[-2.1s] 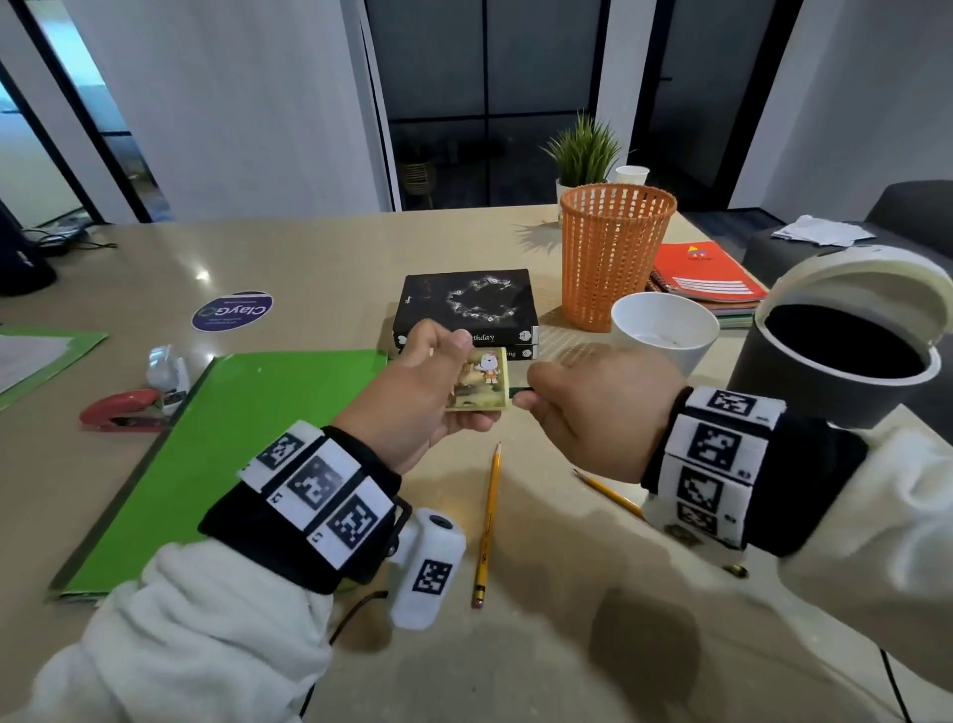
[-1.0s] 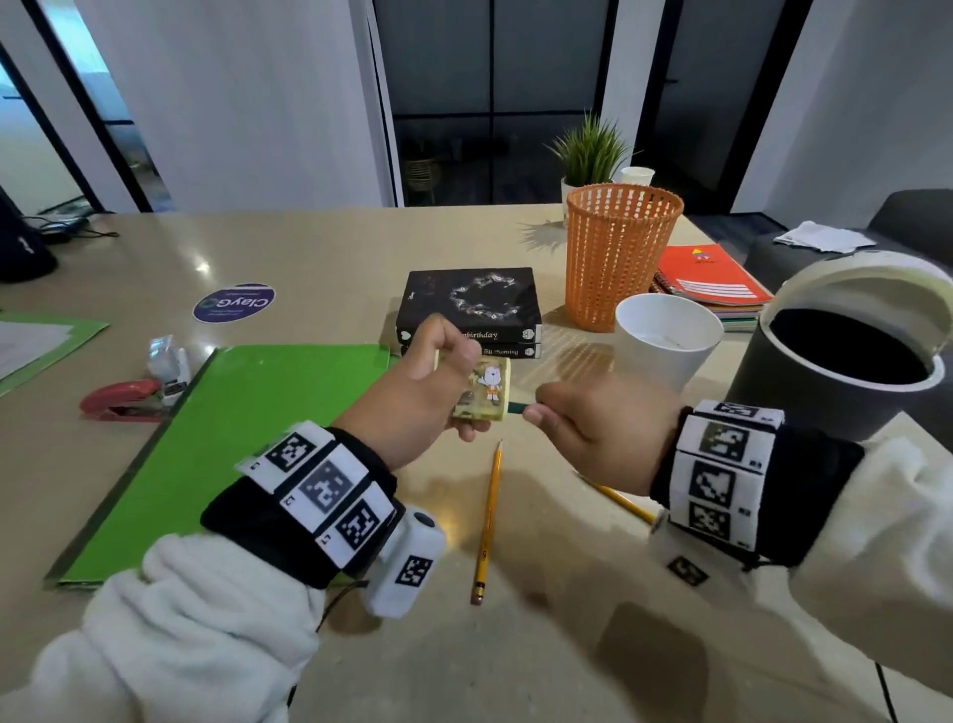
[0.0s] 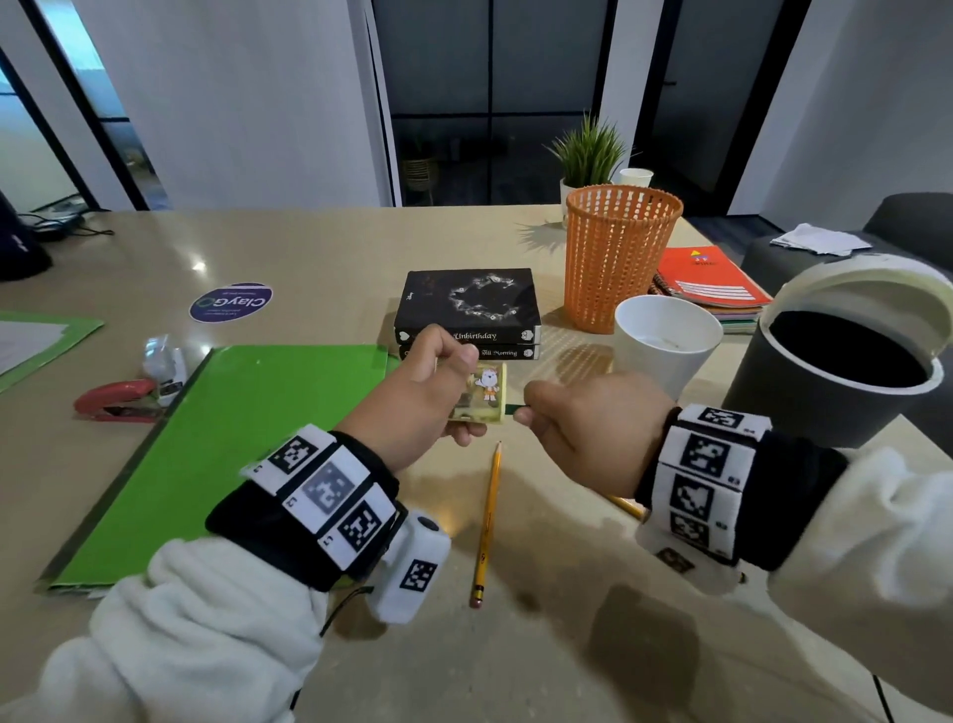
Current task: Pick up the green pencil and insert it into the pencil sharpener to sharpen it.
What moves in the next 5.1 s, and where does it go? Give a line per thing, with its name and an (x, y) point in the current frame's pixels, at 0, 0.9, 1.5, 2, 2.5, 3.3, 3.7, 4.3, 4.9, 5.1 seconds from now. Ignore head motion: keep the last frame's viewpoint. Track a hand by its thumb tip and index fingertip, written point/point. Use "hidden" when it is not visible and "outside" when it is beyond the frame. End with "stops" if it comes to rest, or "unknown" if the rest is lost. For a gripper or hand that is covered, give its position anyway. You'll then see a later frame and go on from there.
green pencil: (514, 408) (509, 408) (504, 423) (513, 439) (533, 422) (534, 427) (529, 431) (513, 444) stops
yellow cartoon pencil sharpener: (478, 392) (458, 392) (471, 397) (472, 408) (428, 390) (427, 418) (413, 417) (406, 429) (417, 432) (418, 436)
left hand: (473, 339)/(468, 361) (464, 348)/(459, 367) (480, 367)/(483, 368) (493, 378)/(488, 374) (425, 344)/(435, 357) (438, 406)/(438, 388) (427, 425)/(428, 387) (413, 454)/(418, 398) (431, 458)/(434, 395) (429, 461)/(433, 401)
right hand: (514, 405)/(552, 422) (524, 419)/(533, 412) (506, 416)/(533, 453) (518, 427)/(540, 469) (529, 423)/(534, 423) (548, 434)/(535, 432) (545, 439)/(535, 431) (525, 451)/(516, 443) (527, 450)/(524, 450) (531, 450)/(525, 446)

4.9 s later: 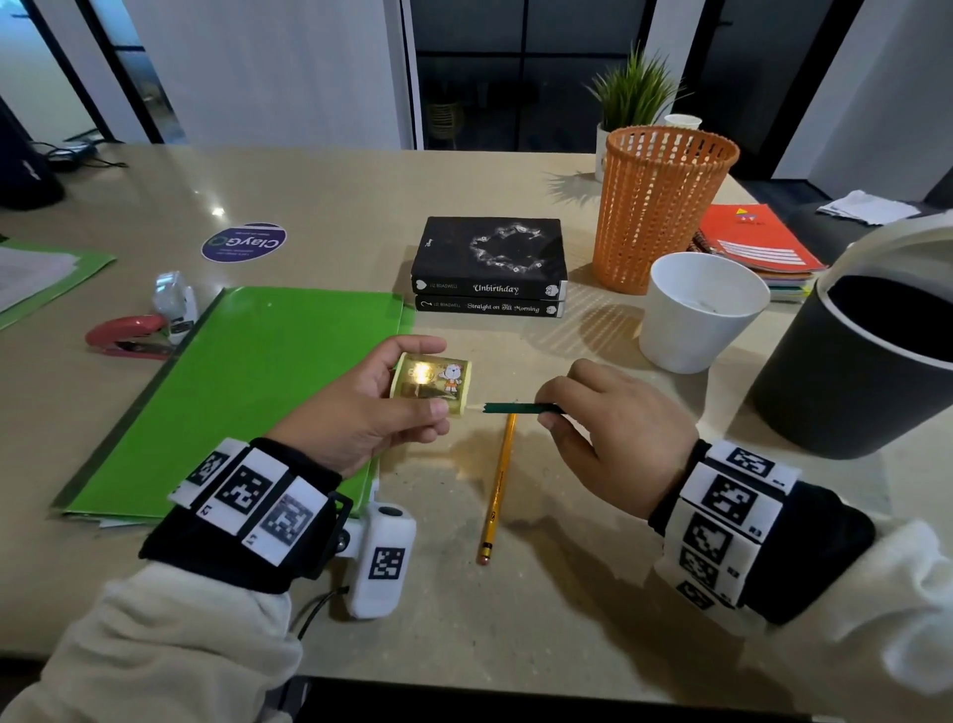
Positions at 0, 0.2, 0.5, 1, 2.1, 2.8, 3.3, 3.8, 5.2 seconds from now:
green pencil: (530, 408) (532, 403) (524, 410) (513, 421) (528, 416) (531, 411) (527, 412) (529, 416) (520, 417)
yellow cartoon pencil sharpener: (432, 383) (432, 388) (445, 392) (449, 425) (478, 394) (466, 390) (479, 393) (461, 387) (472, 389)
left hand: (445, 411)/(452, 346) (443, 415)/(450, 352) (456, 425)/(465, 369) (492, 463)/(457, 427) (479, 396)/(500, 364) (457, 361)/(487, 358) (480, 364)/(488, 367) (456, 352)/(475, 361) (471, 370)/(476, 359)
right hand: (548, 410)/(544, 410) (552, 409)/(546, 406) (549, 413)/(529, 398) (535, 418)/(523, 406) (543, 415)/(555, 434) (540, 417)/(548, 417) (545, 415)/(550, 423) (529, 422)/(539, 423) (535, 414)/(565, 443)

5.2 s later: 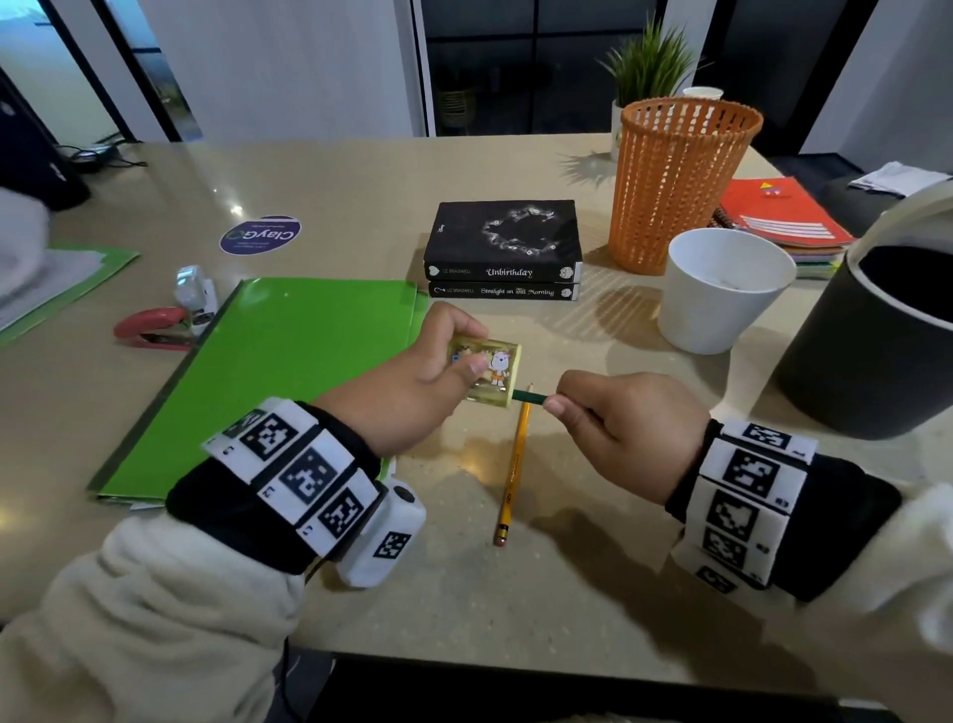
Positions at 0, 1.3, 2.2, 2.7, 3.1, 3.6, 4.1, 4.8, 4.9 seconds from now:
yellow cartoon pencil sharpener: (485, 371) (477, 388) (475, 391) (472, 369) (484, 376) (474, 376) (477, 369) (465, 380) (465, 380)
left hand: (484, 352)/(489, 340) (471, 354)/(474, 369) (477, 359)/(478, 369) (466, 337)/(476, 346) (492, 368)/(486, 348) (472, 340)/(477, 355) (482, 346)/(483, 338) (480, 387)/(475, 352) (474, 392)/(475, 355)

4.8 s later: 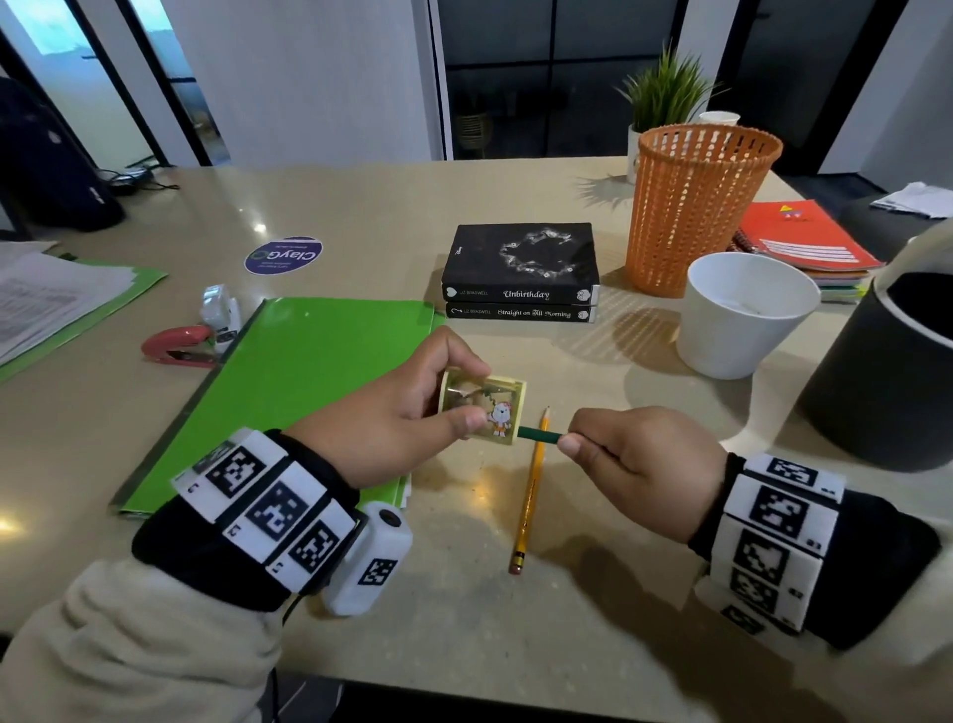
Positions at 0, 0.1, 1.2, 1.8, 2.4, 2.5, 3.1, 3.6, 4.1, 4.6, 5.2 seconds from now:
yellow cartoon pencil sharpener: (482, 405) (482, 406) (424, 380) (453, 391) (469, 412) (457, 406) (425, 392) (426, 405) (429, 415) (452, 435) (461, 435)
left hand: (497, 414)/(493, 378) (491, 418)/(492, 380) (414, 349)/(428, 353) (447, 357)/(462, 364) (487, 401)/(474, 388) (475, 394)/(461, 381) (464, 427)/(450, 367) (454, 437)/(452, 377) (448, 452)/(455, 390) (491, 477)/(478, 418) (507, 467)/(525, 422)
right hand: (562, 440)/(599, 467) (563, 438)/(602, 468) (563, 433)/(569, 431) (559, 439)/(572, 436) (555, 445)/(559, 438) (553, 444)/(558, 433) (556, 436)/(563, 430) (564, 427)/(570, 427) (564, 432)/(567, 427) (565, 425)/(581, 448) (555, 447)/(570, 448)

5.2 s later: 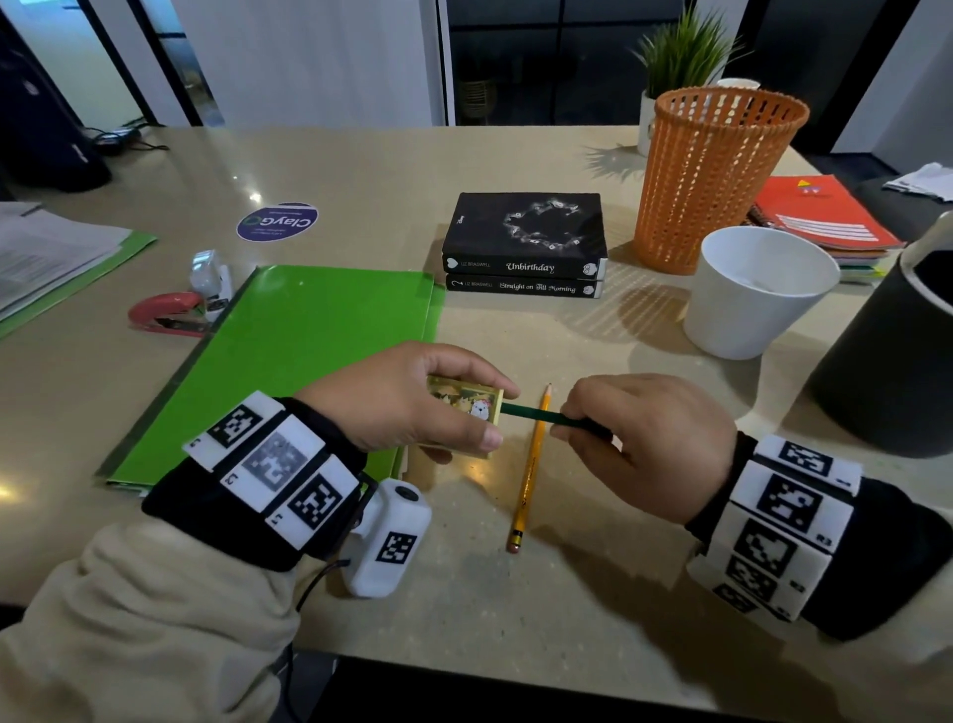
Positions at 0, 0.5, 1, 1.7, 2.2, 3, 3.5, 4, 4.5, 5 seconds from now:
left hand: (511, 445)/(530, 398) (527, 462)/(542, 409) (511, 435)/(526, 392) (506, 427)/(521, 386) (507, 437)/(523, 398) (506, 435)/(525, 396) (511, 448)/(530, 402) (507, 437)/(525, 389) (511, 442)/(530, 394) (504, 445)/(529, 390)
right hand: (561, 425)/(577, 426) (564, 420)/(572, 436) (559, 422)/(570, 414) (548, 430)/(557, 404) (566, 418)/(581, 431) (564, 411)/(577, 421) (571, 410)/(572, 437) (565, 418)/(583, 422) (566, 412)/(574, 429) (568, 414)/(590, 452)

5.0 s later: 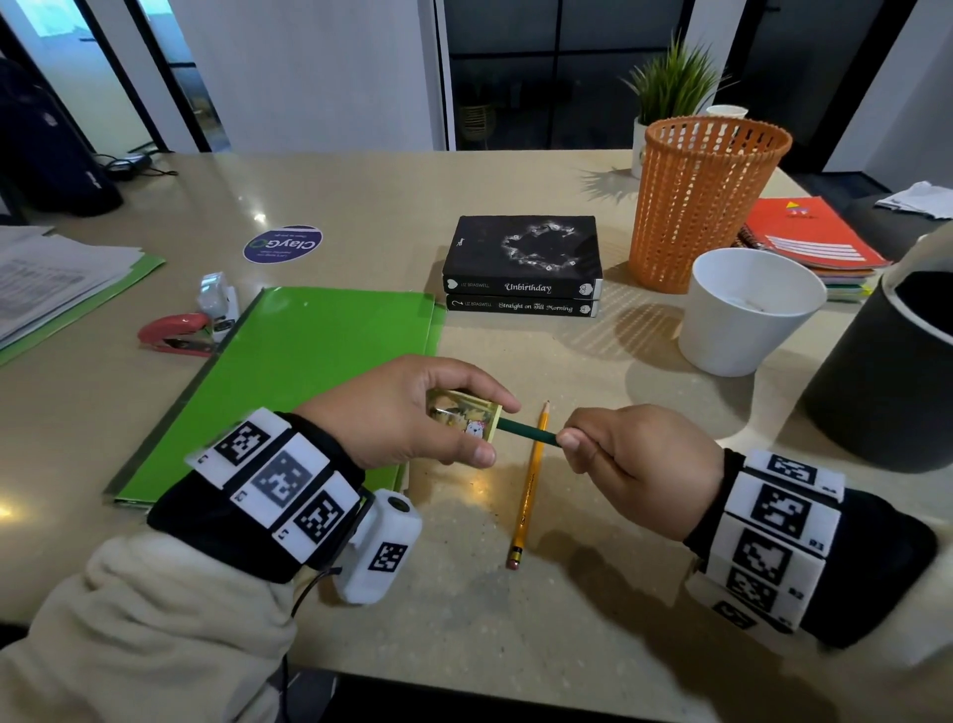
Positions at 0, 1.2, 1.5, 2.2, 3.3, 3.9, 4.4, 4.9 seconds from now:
green pencil: (539, 435) (543, 421) (544, 424) (557, 425) (544, 441) (547, 428) (563, 424) (547, 437)
yellow cartoon pencil sharpener: (463, 422) (419, 411) (440, 418) (466, 422) (481, 443) (487, 433) (462, 443) (488, 440)
left hand: (501, 463)/(525, 409) (456, 437)/(483, 388) (480, 447)/(502, 398) (522, 432)/(529, 402) (552, 447)/(544, 439) (576, 450)/(547, 423) (553, 431)/(522, 405) (565, 467)/(500, 430)
right hand: (562, 433)/(584, 469) (557, 438)/(562, 428) (556, 437)/(564, 428) (563, 433)/(571, 436) (558, 441)/(564, 458) (565, 436)/(581, 444) (554, 437)/(563, 424) (555, 441)/(572, 466)

